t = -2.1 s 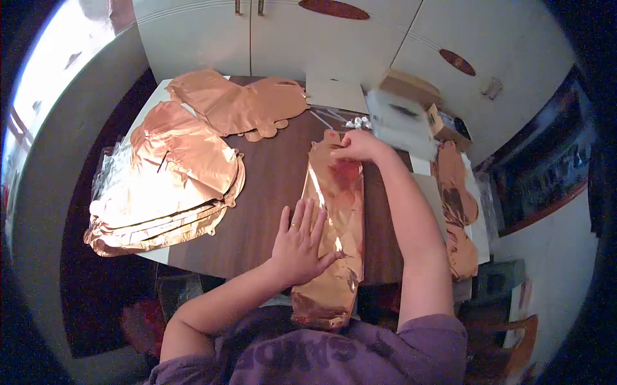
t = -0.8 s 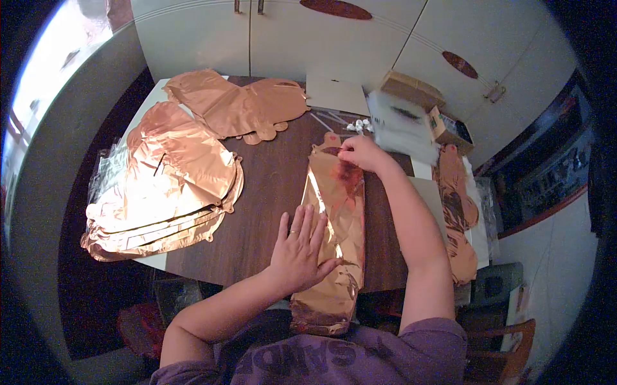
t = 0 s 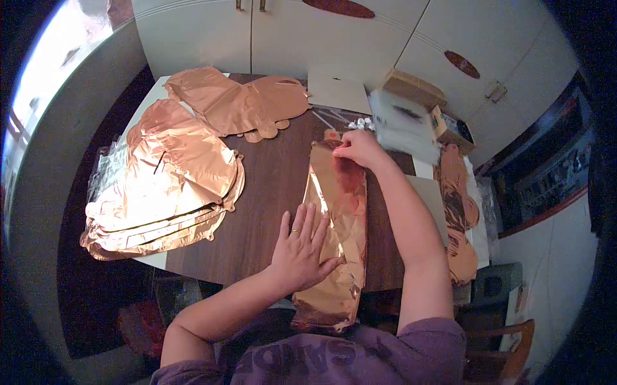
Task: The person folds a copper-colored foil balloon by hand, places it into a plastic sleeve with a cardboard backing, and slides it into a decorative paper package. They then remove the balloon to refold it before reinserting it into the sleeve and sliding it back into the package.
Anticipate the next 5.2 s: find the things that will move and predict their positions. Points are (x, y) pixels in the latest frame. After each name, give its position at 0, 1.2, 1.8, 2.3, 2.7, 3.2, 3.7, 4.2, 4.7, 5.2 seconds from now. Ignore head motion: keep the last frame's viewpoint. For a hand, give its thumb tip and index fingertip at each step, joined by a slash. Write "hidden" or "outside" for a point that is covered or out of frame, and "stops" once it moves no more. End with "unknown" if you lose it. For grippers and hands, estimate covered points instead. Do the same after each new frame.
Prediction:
left hand: (340, 259)/(323, 214) (341, 260)/(326, 214) (339, 253)/(326, 210) (337, 250)/(323, 210) (335, 248)/(323, 208) (334, 249)/(325, 210) (332, 245)/(325, 206) (333, 244)/(323, 205) stops
right hand: (335, 156)/(344, 150) (365, 184)/(363, 171) (358, 235)/(367, 202) (350, 234)/(360, 202) (349, 235)/(359, 201) (336, 261)/(350, 223) (335, 262)/(350, 222) (336, 260)/(348, 223) (344, 269)/(354, 236) (349, 269)/(357, 236)

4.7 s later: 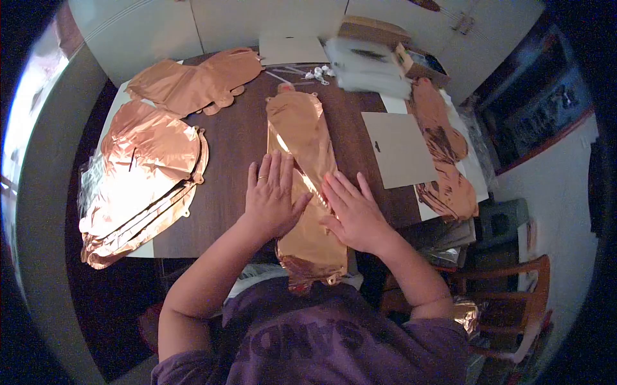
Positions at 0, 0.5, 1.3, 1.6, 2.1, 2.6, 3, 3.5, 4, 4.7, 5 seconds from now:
folded copper foil balloon: (306, 179) (306, 180) (304, 179) (304, 177) (304, 173) (304, 178) (304, 181) (308, 178) (305, 185) (305, 187) (307, 200)
cardboard backing card with FALL print: (398, 149) (398, 149) (398, 149) (398, 149) (398, 149) (395, 156) (392, 161) (389, 168) (411, 132) (304, 164) (304, 181)
left hand: (308, 194)/(287, 156) (310, 196)/(290, 158) (323, 184)/(312, 146) (329, 178)/(331, 161) (322, 130)/(325, 117) (308, 211)/(289, 165) (308, 209)/(288, 166) (304, 203)/(294, 167) (285, 181)/(272, 145) (278, 206)/(284, 178) (276, 230)/(285, 204)
right hand: (323, 218)/(327, 182) (326, 217)/(329, 181) (322, 234)/(334, 189) stops

